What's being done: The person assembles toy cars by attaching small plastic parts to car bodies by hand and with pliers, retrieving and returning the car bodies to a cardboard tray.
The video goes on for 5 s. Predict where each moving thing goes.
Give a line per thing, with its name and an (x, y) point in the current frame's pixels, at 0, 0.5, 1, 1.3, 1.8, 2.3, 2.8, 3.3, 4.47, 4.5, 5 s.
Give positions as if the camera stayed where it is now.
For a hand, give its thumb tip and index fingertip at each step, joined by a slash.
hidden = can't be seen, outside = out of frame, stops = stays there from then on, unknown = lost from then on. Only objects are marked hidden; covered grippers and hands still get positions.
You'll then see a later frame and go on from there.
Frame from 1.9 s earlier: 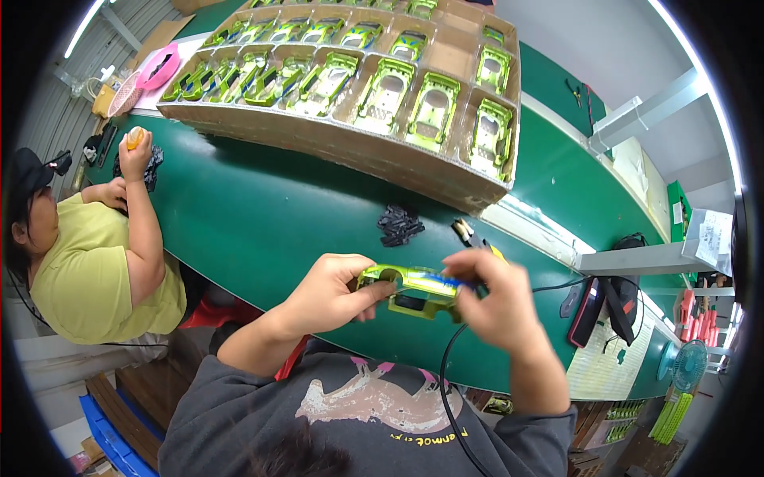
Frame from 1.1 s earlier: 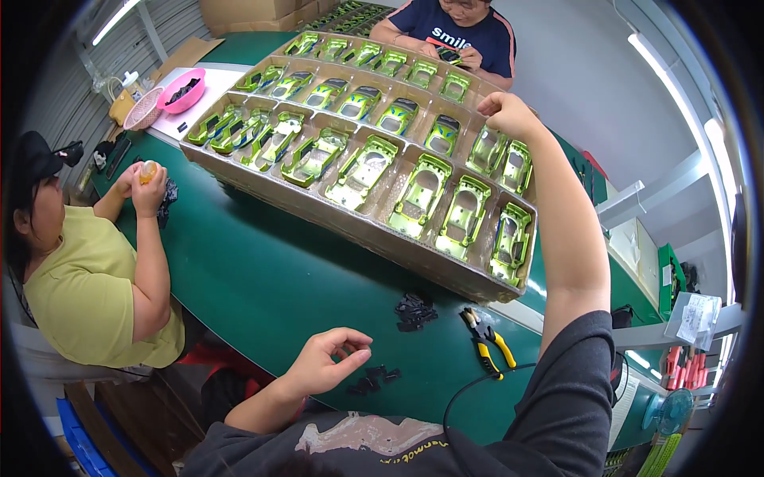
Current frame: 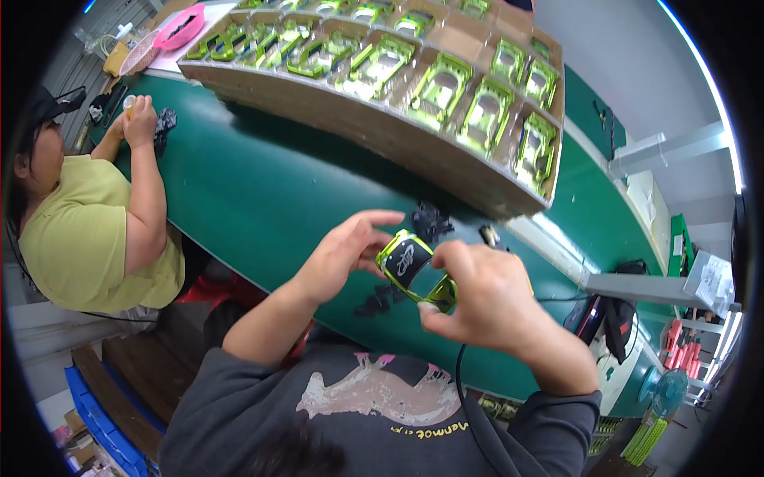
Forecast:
green toy car body: (420, 272) (430, 322) (424, 332) (441, 317) (430, 271) (422, 250) (392, 231) (428, 257) (442, 277) stops
small black plastic part: hidden hidden hidden hidden hidden hidden (398, 295) (454, 285) (433, 301) (433, 301) (432, 307)
left hand: (363, 219)/(393, 217) (430, 285)/(419, 292) (433, 307)/(419, 310) (434, 309)/(439, 293) (414, 250)/(418, 239) (410, 245)/(405, 221) (356, 211)/(362, 198) (393, 230)/(403, 227) (423, 253)/(428, 245) (422, 253)/(427, 245) (421, 257)/(426, 252)
right hand: (429, 304)/(441, 264) (457, 312)/(472, 291) (442, 329)/(437, 305) (470, 291)/(474, 274) (428, 309)/(436, 289) (405, 279)/(425, 284) (403, 299)/(401, 283) (457, 284)/(457, 277) (434, 305)/(432, 298) (433, 306)/(432, 298) (432, 312)/(438, 304)

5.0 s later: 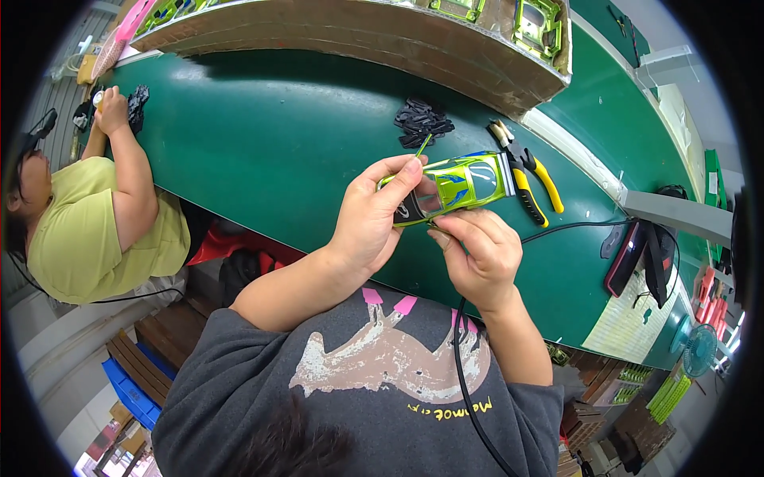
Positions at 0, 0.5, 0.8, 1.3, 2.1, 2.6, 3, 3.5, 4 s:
green toy car body: (444, 188) (476, 186) (471, 184) (472, 194) (476, 210) (483, 201) (489, 199) (485, 203) (482, 197)
small black plastic part: (434, 225) (468, 238) (467, 235) (460, 247) (451, 250) (460, 244) stops
left hand: (411, 162)/(421, 157) (434, 233)/(450, 218) (428, 231)/(442, 218) (426, 244)/(444, 231) (420, 222)/(453, 173) (428, 209)/(461, 167) (433, 211)/(464, 163) (436, 213)/(466, 167) (434, 201)/(457, 170)
right hand: (436, 232)/(440, 220) (465, 230)/(475, 233) (458, 238)/(472, 229) (455, 250)/(469, 244) (452, 249)/(456, 240) (458, 245)/(466, 229) stops

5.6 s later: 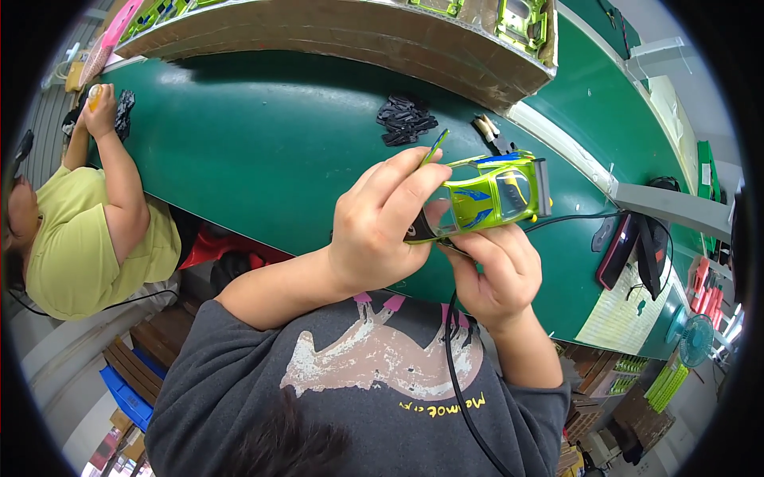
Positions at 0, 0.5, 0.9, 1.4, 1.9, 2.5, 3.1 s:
green toy car body: (473, 198) (464, 189) (407, 198) (332, 175) (394, 220) (431, 259) (436, 280)
small black plastic part: (450, 243) (451, 240) (396, 241) (330, 223) (369, 260) (396, 290) (400, 307)
small black plastic part: hidden hidden hidden (436, 128) (453, 156) (470, 191) (453, 234)
left hand: (423, 199)/(438, 166) (427, 200)/(432, 163) (376, 207)/(383, 175) (303, 192)/(300, 154) (370, 231)/(376, 192) (405, 246)/(429, 220) (412, 270)/(438, 205)
right hand: (446, 248)/(455, 232) (449, 248)/(471, 239) (406, 248)/(416, 242) (436, 135)/(433, 120) (457, 160)/(454, 148) (478, 195)/(480, 181) (457, 242)/(463, 229)

